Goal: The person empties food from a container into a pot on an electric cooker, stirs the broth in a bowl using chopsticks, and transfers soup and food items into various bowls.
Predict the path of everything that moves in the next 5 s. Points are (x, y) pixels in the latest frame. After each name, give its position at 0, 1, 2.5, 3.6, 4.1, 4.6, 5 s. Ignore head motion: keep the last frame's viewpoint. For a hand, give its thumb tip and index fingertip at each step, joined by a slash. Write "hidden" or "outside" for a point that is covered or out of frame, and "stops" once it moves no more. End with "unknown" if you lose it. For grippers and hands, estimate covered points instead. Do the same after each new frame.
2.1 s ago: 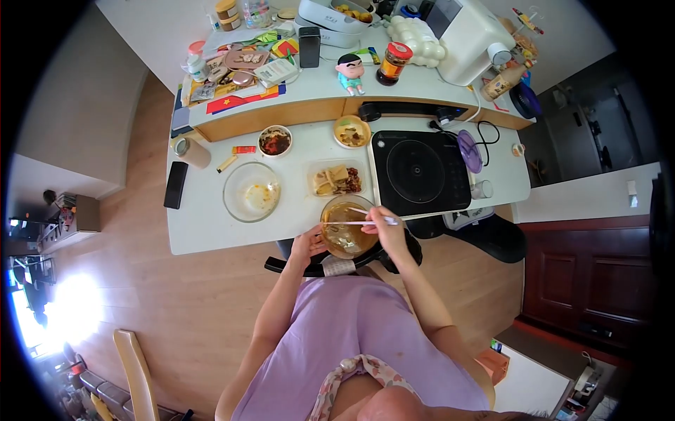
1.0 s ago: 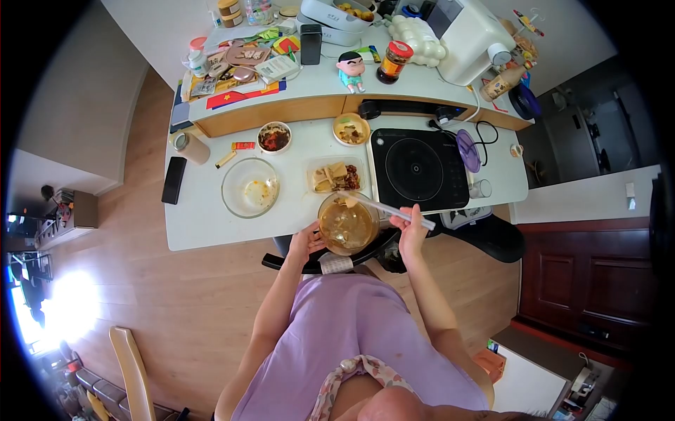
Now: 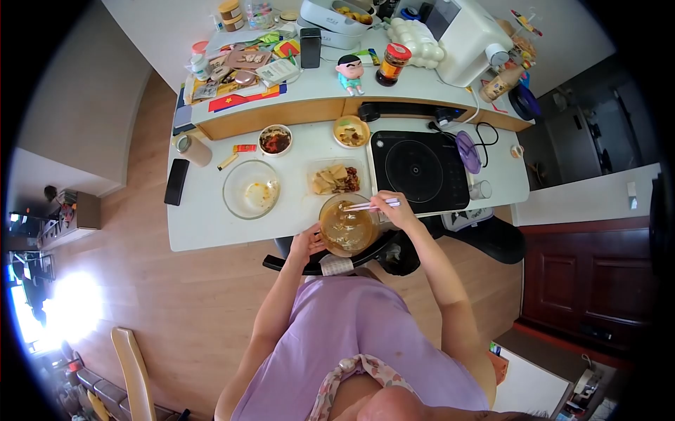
pair of lavender chopsticks: (371, 205) (389, 187) (380, 209) (386, 213) (362, 224) (369, 214) (377, 213)
right hand: (374, 199)/(374, 206) (398, 177)/(398, 186) (406, 197)/(396, 206) (387, 202)/(389, 211) (372, 214)/(363, 219) (391, 206)/(377, 212) (399, 205)/(384, 211)

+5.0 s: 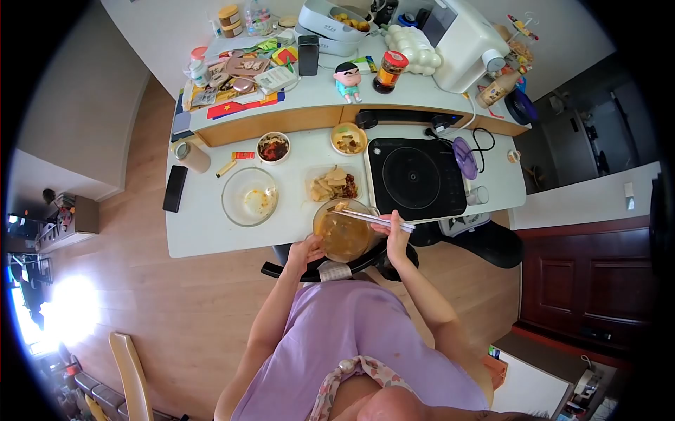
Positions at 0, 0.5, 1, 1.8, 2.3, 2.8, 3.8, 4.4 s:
pair of lavender chopsticks: (374, 220) (381, 204) (364, 217) (373, 194) (378, 222) (373, 224) (367, 201) (360, 230)
right hand: (397, 212)/(381, 218) (409, 196)/(391, 204) (366, 221)/(366, 219) (394, 186)/(384, 193) (380, 212)/(381, 220) (386, 217)/(377, 224) (382, 195)/(373, 201) (366, 220)/(361, 227)

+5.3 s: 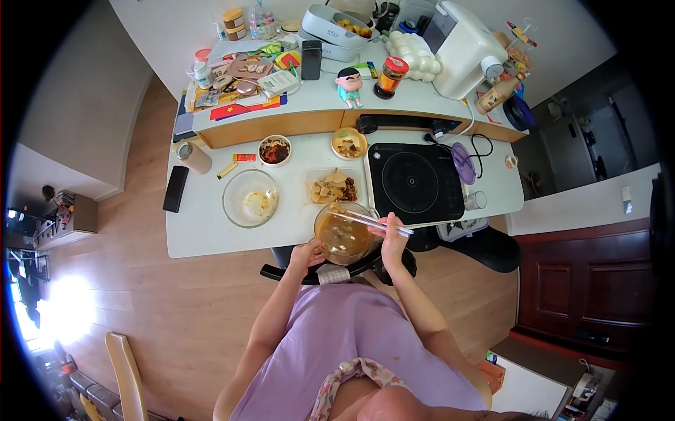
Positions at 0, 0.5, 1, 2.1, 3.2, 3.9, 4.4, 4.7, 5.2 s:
pair of lavender chopsticks: (371, 222) (380, 206) (371, 224) (377, 216) (368, 231) (366, 225) (379, 219) (380, 209) (386, 206)
right hand: (393, 215)/(381, 222) (396, 195)/(386, 205) (379, 214)/(371, 224) (397, 208)/(385, 217) (376, 219)/(371, 227) (385, 216)/(373, 224) (405, 214)/(391, 220) (407, 204)/(393, 209) (398, 189)/(392, 203)

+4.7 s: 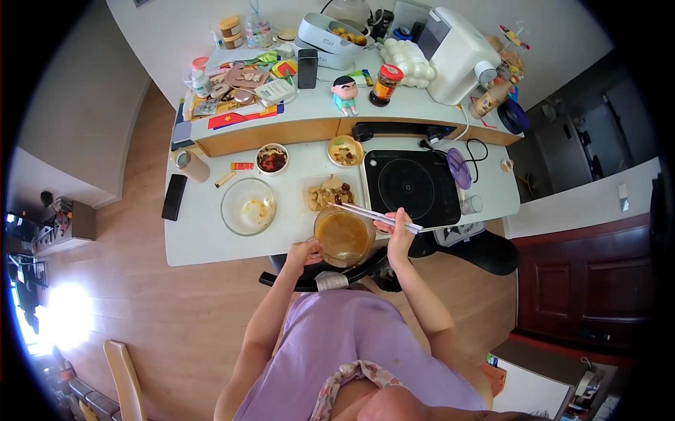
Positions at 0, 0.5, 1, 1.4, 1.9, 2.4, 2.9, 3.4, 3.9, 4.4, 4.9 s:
pair of lavender chopsticks: (377, 216) (382, 213) (364, 229) (367, 230) (374, 225) (367, 224) (376, 217) (374, 202) (364, 229) (368, 222) (372, 199)
right hand: (404, 210)/(389, 215) (394, 195)/(388, 209) (371, 221)/(365, 228) (383, 223)/(373, 231) (394, 220)/(382, 228) (378, 213)/(369, 223) (400, 208)/(386, 217) (394, 193)/(383, 203) (372, 221)/(365, 226) (388, 214)/(375, 221) (388, 191)/(378, 196)

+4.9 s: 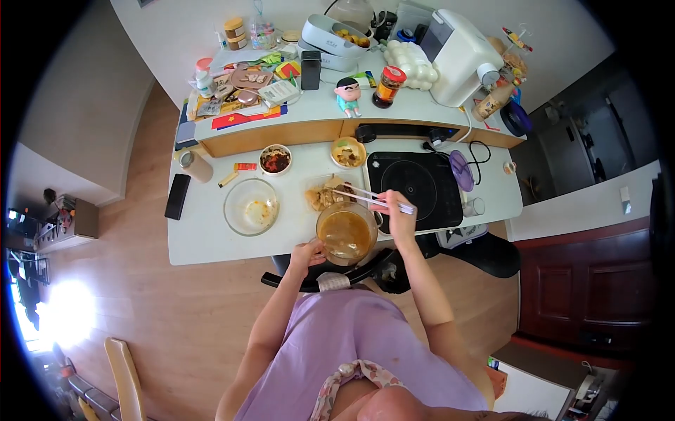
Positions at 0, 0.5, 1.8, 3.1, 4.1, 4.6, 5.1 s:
pair of lavender chopsticks: (374, 200) (376, 227) (361, 246) (370, 234) (362, 227) (370, 228) (367, 207)
right hand: (390, 192)/(380, 197) (384, 223)/(378, 225) (377, 240)/(367, 246) (392, 234)/(381, 235) (371, 221)/(365, 225) (394, 222)/(383, 226) (391, 202)/(380, 204)

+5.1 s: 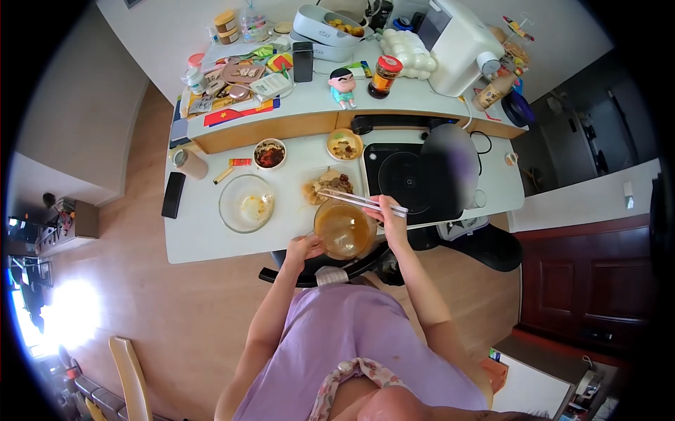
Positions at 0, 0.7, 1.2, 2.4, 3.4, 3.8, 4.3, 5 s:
glass pot of broth: (345, 227) (343, 232) (329, 211) (301, 175) (303, 176) (299, 171) (289, 170) (389, 199)
pair of lavender chopsticks: (363, 202) (373, 235) (342, 226) (343, 172) (343, 170) (363, 171) (366, 179) (448, 211)
left hand: (318, 236)/(320, 238) (317, 241)/(311, 245) (302, 229)/(291, 237) (283, 193)/(278, 195) (285, 191)/(281, 192) (286, 185)/(282, 186) (271, 185)/(268, 185) (362, 209)/(357, 208)
right hand: (387, 197)/(376, 199) (380, 229)/(377, 234) (346, 229)/(344, 227) (341, 163)/(339, 170) (340, 164)/(340, 171) (366, 162)/(361, 166) (368, 169)/(365, 175) (474, 210)/(462, 213)

